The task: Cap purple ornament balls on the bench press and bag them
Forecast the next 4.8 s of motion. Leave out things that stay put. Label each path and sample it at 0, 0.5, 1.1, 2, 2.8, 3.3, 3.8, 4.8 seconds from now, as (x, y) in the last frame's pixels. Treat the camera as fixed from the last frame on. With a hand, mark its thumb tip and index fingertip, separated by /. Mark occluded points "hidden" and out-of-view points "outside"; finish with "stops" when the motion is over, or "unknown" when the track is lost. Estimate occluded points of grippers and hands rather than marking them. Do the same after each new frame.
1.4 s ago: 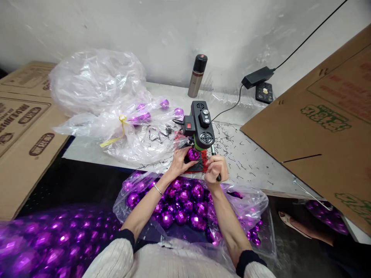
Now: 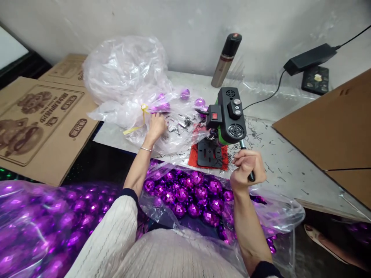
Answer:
purple faceted ornament ball: (165, 107) (171, 108) (193, 121) (201, 147) (212, 149) stops
black-handled press lever: (250, 171) (248, 172) (246, 172) (266, 166) (261, 170) (258, 170) (247, 173) (240, 173)
left hand: (165, 119)/(166, 117) (174, 112)/(168, 106) (194, 128)/(192, 119) (199, 142)/(200, 138) (214, 155)/(208, 141) (214, 157)/(210, 141) stops
right hand: (247, 158)/(234, 165) (246, 159)/(233, 165) (245, 159)/(232, 166) (260, 146)/(246, 162) (254, 152)/(242, 162) (253, 153)/(240, 163) (242, 160)/(232, 166) (235, 166)/(226, 167)

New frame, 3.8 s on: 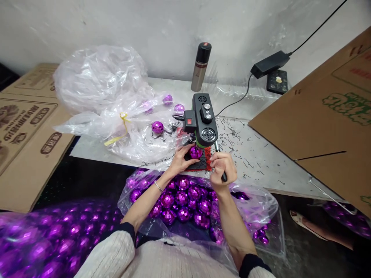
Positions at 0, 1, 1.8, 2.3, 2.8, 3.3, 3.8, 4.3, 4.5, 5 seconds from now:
purple faceted ornament ball: (196, 152) (196, 152) (181, 185) hidden hidden hidden hidden hidden hidden hidden
purple faceted ornament ball: (158, 127) (158, 127) (158, 127) (162, 128) (185, 153) (195, 149) (196, 152) stops
black-handled press lever: (223, 173) (219, 173) (226, 171) (225, 172) (233, 169) (233, 170) (228, 172) (220, 174) stops
left hand: (199, 161)/(195, 145) (199, 160)/(195, 145) (187, 189)/(186, 174) (166, 124)/(164, 127) (187, 157)/(184, 146) (197, 157)/(192, 142) (199, 161)/(196, 145) stops
right hand: (217, 161)/(210, 168) (214, 167)/(206, 169) (221, 158)/(213, 166) (220, 158)/(212, 167) (227, 150)/(217, 163) (225, 152)/(216, 163) (221, 156)/(214, 166) (216, 164)/(208, 168) stops

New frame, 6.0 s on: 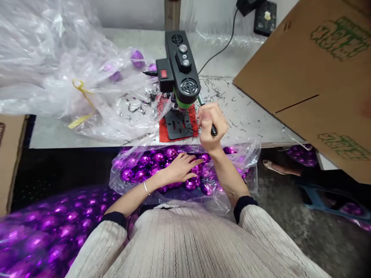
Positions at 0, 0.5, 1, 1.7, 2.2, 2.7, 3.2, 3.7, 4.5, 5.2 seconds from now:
purple faceted ornament ball: (153, 69) (153, 69) (150, 70) (141, 90) (171, 119) (177, 118) (180, 120) (180, 120) (180, 121) (154, 115)
black-handled press lever: (212, 128) (211, 130) (211, 133) (210, 131) (210, 129) (210, 130) (210, 131) (206, 134) (199, 134) (210, 131)
left hand: (198, 174)/(202, 160) (166, 116)/(167, 123) (148, 75)/(144, 59) (142, 89)/(146, 90) (176, 123)/(167, 116) (183, 125)/(174, 112) (186, 128)/(177, 113) (186, 128)/(178, 114) (186, 128)/(177, 114) (162, 125)/(155, 107)
right hand: (205, 111)/(196, 124) (202, 118)/(198, 129) (203, 121)/(197, 131) (202, 119)/(196, 129) (202, 117)/(196, 128) (202, 118)/(196, 128) (202, 120)/(195, 128) (200, 127)/(193, 132) (198, 129)/(191, 133) (205, 118)/(197, 129)

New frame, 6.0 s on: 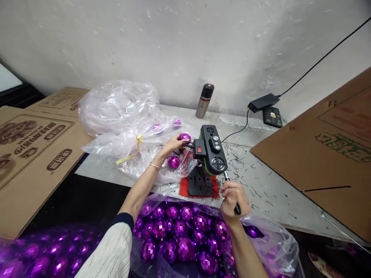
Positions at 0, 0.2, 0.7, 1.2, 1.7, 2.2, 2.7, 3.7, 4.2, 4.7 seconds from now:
purple faceted ornament ball: hidden (172, 151) (190, 185) (203, 176) (205, 178) (205, 177) (204, 177) (165, 163) (166, 151) (166, 151)
purple faceted ornament ball: (177, 123) (177, 123) (177, 123) (177, 123) (177, 123) (177, 123) (177, 123) (177, 123) (177, 123) (180, 130)

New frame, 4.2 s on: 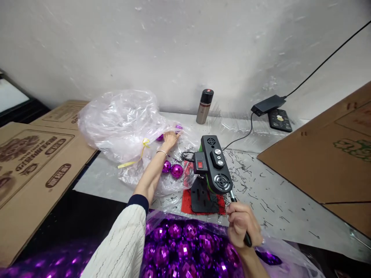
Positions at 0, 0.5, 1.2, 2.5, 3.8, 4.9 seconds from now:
purple faceted ornament ball: (179, 128) (180, 138) (198, 189) (205, 190) (189, 194) (176, 154)
black-handled press lever: (245, 233) (243, 234) (254, 232) (240, 230) (253, 232) (244, 233)
left hand: (182, 133)/(177, 136) (185, 137)/(182, 140) (202, 194)/(194, 179) (209, 199)/(202, 181) (194, 201)/(185, 179) (162, 138)/(159, 134)

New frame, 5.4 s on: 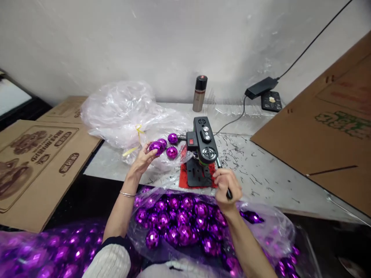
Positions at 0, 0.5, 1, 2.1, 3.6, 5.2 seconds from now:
purple faceted ornament ball: (162, 144) (162, 144) (162, 144) (162, 144) (162, 144) (152, 156)
purple faceted ornament ball: (155, 148) (186, 169) (195, 168) (201, 167) hidden hidden
black-handled press lever: (227, 190) (234, 183) (231, 185) (226, 192) (232, 168) (241, 171)
left hand: (157, 149)/(156, 142) (186, 167)/(183, 159) (198, 170)/(192, 161) (205, 174)/(197, 161) (189, 216)/(188, 194) (160, 158)/(153, 148)
right hand: (221, 177)/(215, 186) (226, 171)/(219, 183) (224, 173)/(216, 182) (219, 181)/(212, 185) (216, 184)/(228, 167) unknown

